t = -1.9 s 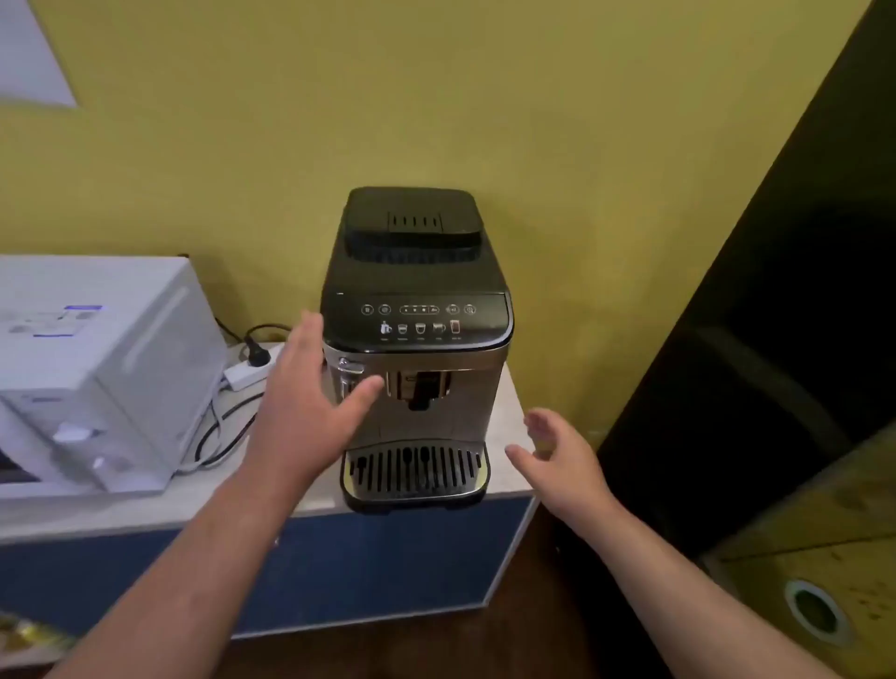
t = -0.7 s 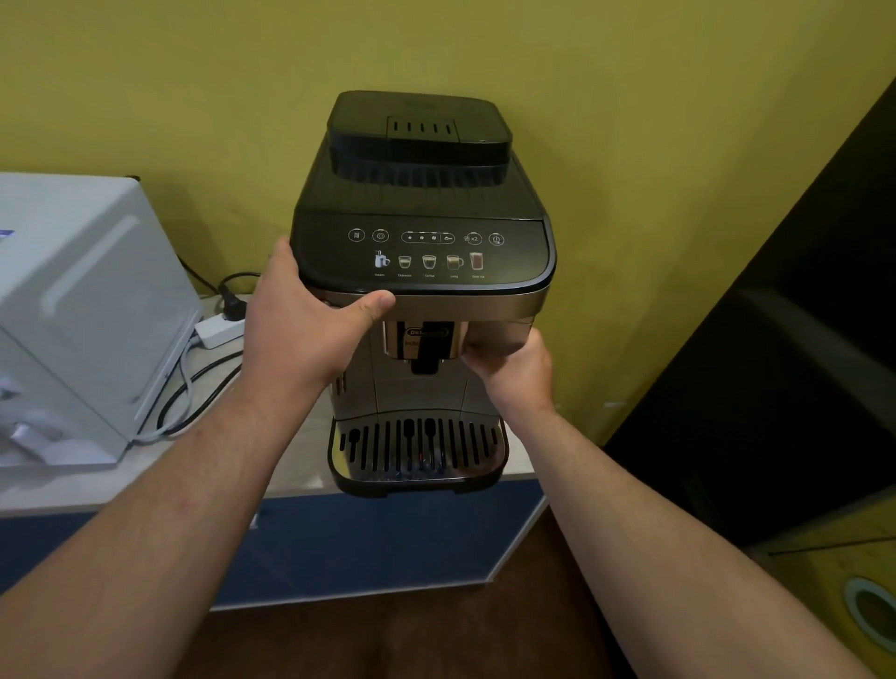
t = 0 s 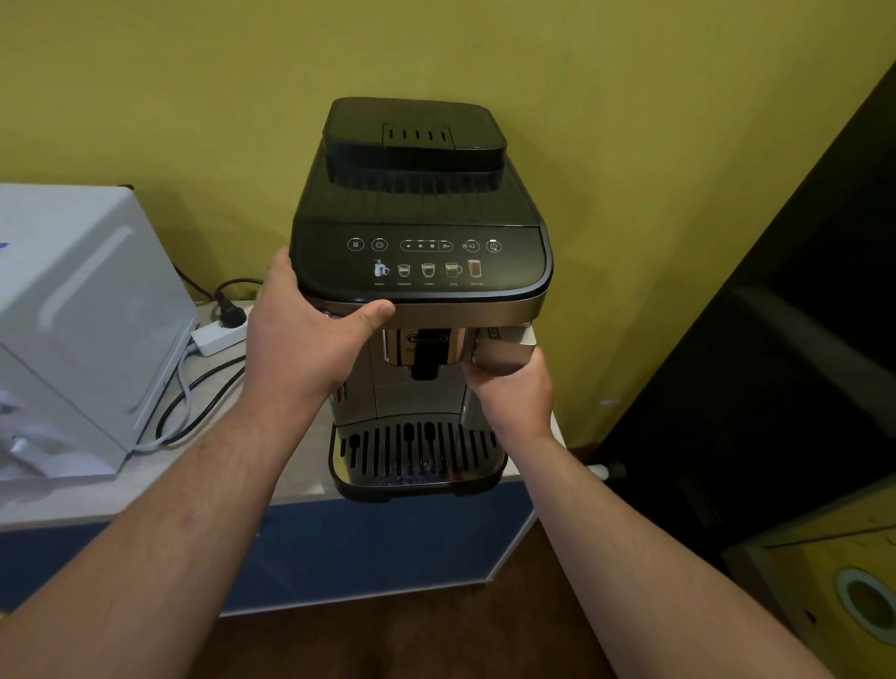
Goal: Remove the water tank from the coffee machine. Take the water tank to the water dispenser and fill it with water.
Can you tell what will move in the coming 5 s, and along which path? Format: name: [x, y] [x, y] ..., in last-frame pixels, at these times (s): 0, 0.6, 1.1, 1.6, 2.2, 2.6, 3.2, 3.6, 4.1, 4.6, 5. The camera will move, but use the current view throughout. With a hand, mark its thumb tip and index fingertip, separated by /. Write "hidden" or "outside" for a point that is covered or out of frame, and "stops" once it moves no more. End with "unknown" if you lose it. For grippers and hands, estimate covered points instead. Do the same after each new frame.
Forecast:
clear water tank with silver front: [498, 367] [503, 377] [509, 399] [508, 426] [542, 486] [644, 571] outside [677, 644] [649, 647] [620, 647] [543, 639]
clear plastic tank lid: hidden [505, 333] [510, 348] [514, 365] [544, 418] [627, 478] [767, 535] [630, 512] [605, 514] [597, 489] [613, 452]
left hand: [389, 303]/[332, 248] [389, 303]/[332, 248] [389, 304]/[330, 249] [390, 302]/[323, 253] [408, 305]/[300, 249] [480, 442]/[448, 381] [609, 624]/[564, 490] [535, 676]/[466, 487] [522, 660]/[446, 481] [493, 635]/[436, 469] [414, 617]/[384, 488]
right hand: [458, 358]/[500, 347] [468, 387]/[512, 375] [472, 423]/[521, 400] [477, 460]/[530, 438] [520, 584]/[580, 546] outside/[746, 647] outside outside [664, 525]/[638, 484] [657, 487]/[663, 507] [670, 478]/[667, 485]

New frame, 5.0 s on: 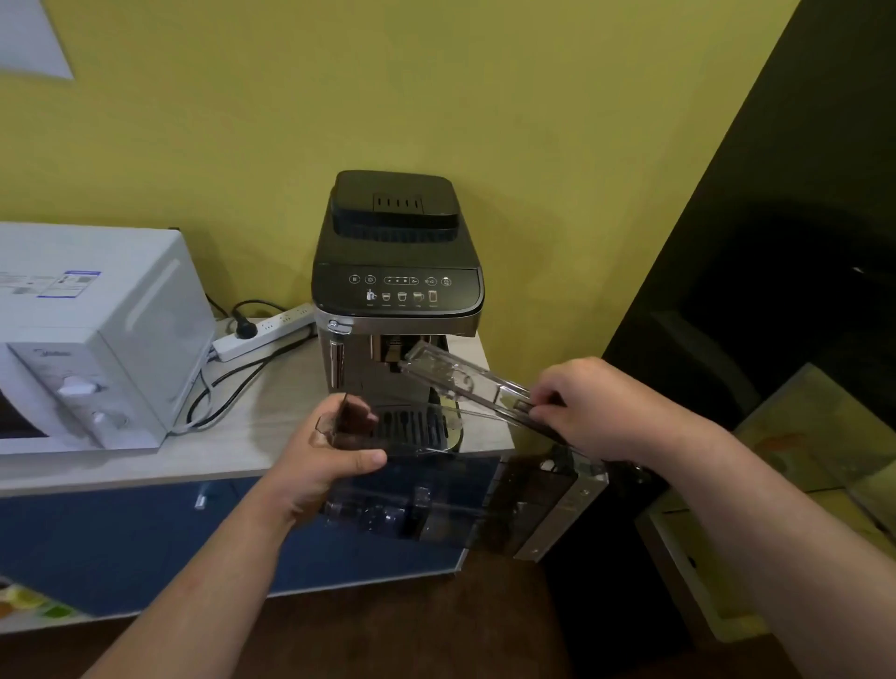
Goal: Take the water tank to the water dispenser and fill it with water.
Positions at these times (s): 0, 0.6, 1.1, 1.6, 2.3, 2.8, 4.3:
clear water tank with silver front: [455, 487] [433, 515] [441, 501] [438, 497] [454, 494] [559, 528] hidden
clear plastic tank lid: [497, 395] [517, 427] [479, 404] [469, 394] [473, 403] stops
left hand: [388, 471]/[373, 421] [387, 506]/[377, 461] [406, 505]/[396, 467] [406, 499]/[397, 461] [400, 481]/[386, 455] [492, 507]/[462, 460] unknown
right hand: [526, 408]/[527, 413] [516, 427]/[529, 445] [479, 404]/[485, 416] [467, 391]/[471, 398] [564, 440]/[551, 445] [725, 481]/[659, 484] unknown

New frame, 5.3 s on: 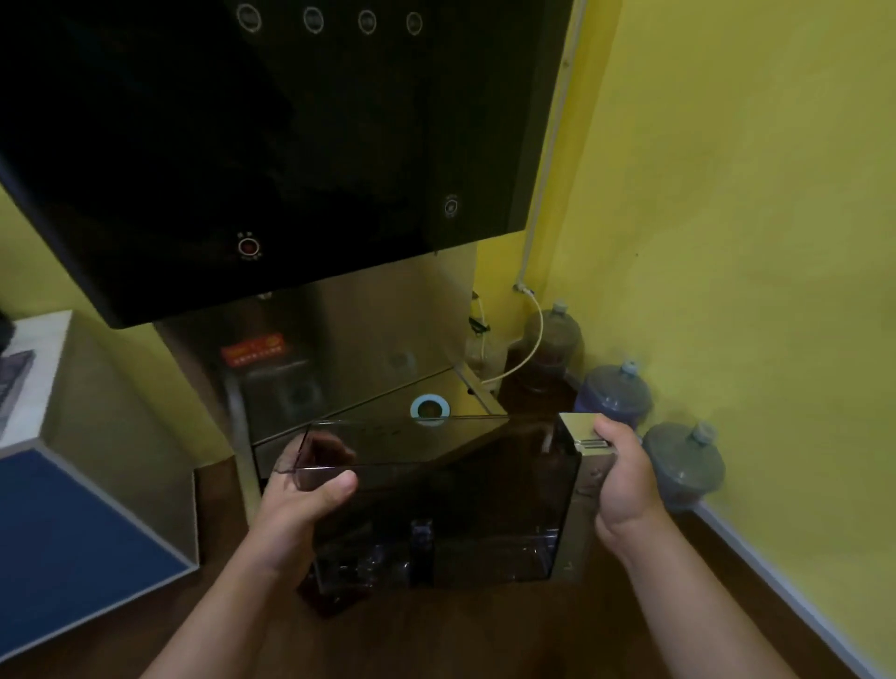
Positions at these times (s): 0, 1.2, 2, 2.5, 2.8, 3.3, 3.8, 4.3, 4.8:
clear water tank with silver front: [445, 501] [465, 327] [455, 302] stops
left hand: [360, 493]/[349, 452] [383, 330]/[394, 314] [370, 285]/[375, 283] [367, 320]/[370, 325] [485, 284]/[466, 214] [466, 264]/[455, 196] [348, 302]/[337, 309] [362, 295]/[392, 287] [357, 286]/[384, 282]
right hand: [594, 417]/[561, 435] [516, 264]/[509, 278] [504, 238]/[493, 255] [502, 240]/[500, 251] [507, 236]/[503, 250] [510, 238]/[505, 253] [507, 239]/[505, 253] stops

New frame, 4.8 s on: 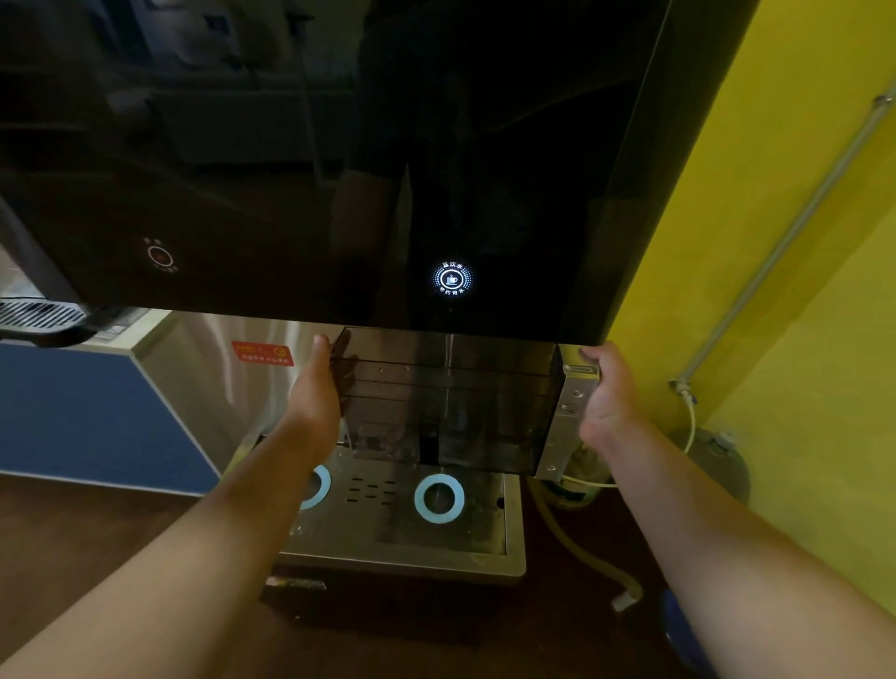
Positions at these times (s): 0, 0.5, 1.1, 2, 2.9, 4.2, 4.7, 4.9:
left hand: [325, 336]/[365, 343] [349, 333]/[372, 341] [358, 345]/[367, 345] [360, 349]/[369, 343] [366, 354]/[374, 344] stops

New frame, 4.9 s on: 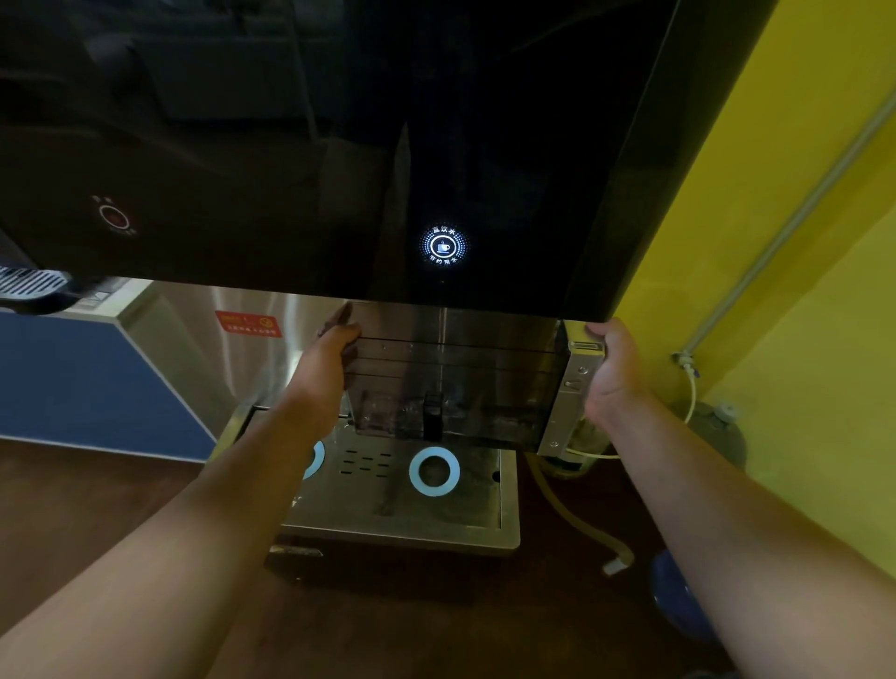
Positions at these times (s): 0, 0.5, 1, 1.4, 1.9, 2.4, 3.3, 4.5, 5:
clear water tank with silver front: [459, 378] [461, 379] [461, 379] [462, 380] [460, 381] [462, 382] [462, 383] [463, 385] [442, 418]
left hand: [358, 328]/[365, 321] [358, 332]/[364, 321] [357, 331]/[365, 323] [359, 331]/[367, 323] [358, 335]/[367, 326] [359, 334]/[367, 327] [425, 391]/[412, 374] [327, 347]/[367, 347] [306, 384]/[341, 379]
right hand: [585, 321]/[567, 339] [576, 321]/[562, 336] [581, 320]/[561, 338] [587, 321]/[560, 339] [586, 321]/[563, 341] [590, 322]/[569, 343] [584, 327]/[575, 343] [591, 328]/[578, 346] [567, 345]/[551, 362]

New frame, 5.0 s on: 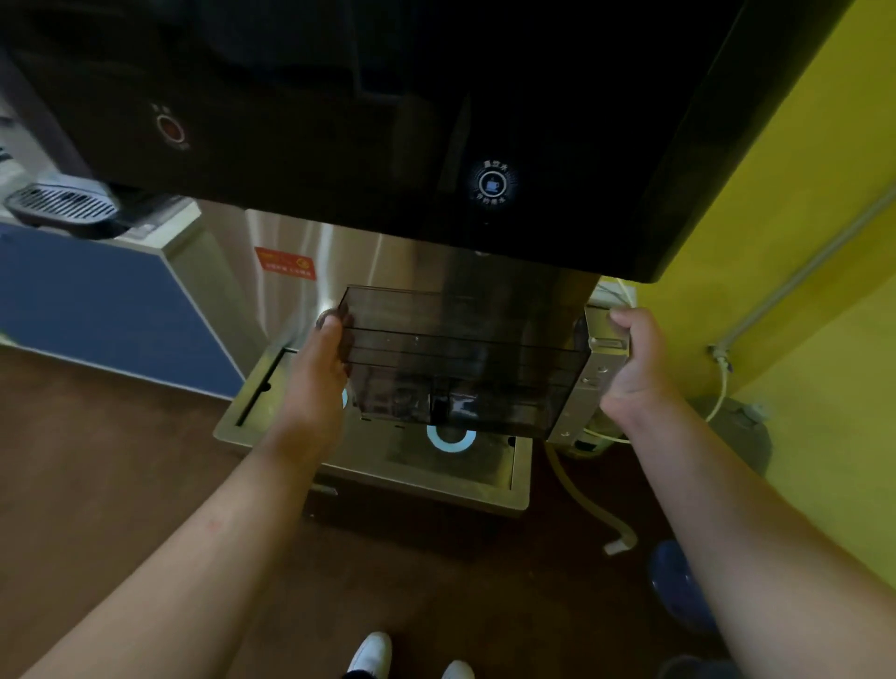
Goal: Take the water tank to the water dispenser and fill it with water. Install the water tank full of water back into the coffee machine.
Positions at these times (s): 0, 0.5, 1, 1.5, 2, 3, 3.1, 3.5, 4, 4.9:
clear water tank with silver front: [469, 367] [335, 440] [44, 506] outside outside outside outside outside outside [20, 155]
left hand: [340, 317]/[374, 317] [163, 439]/[209, 419] outside outside outside outside outside unknown
right hand: [605, 308]/[586, 324] [459, 346]/[441, 370] [223, 365]/[188, 398] outside outside outside outside [52, 110]/[41, 119] [66, 117]/[75, 136] [140, 159]/[140, 171]

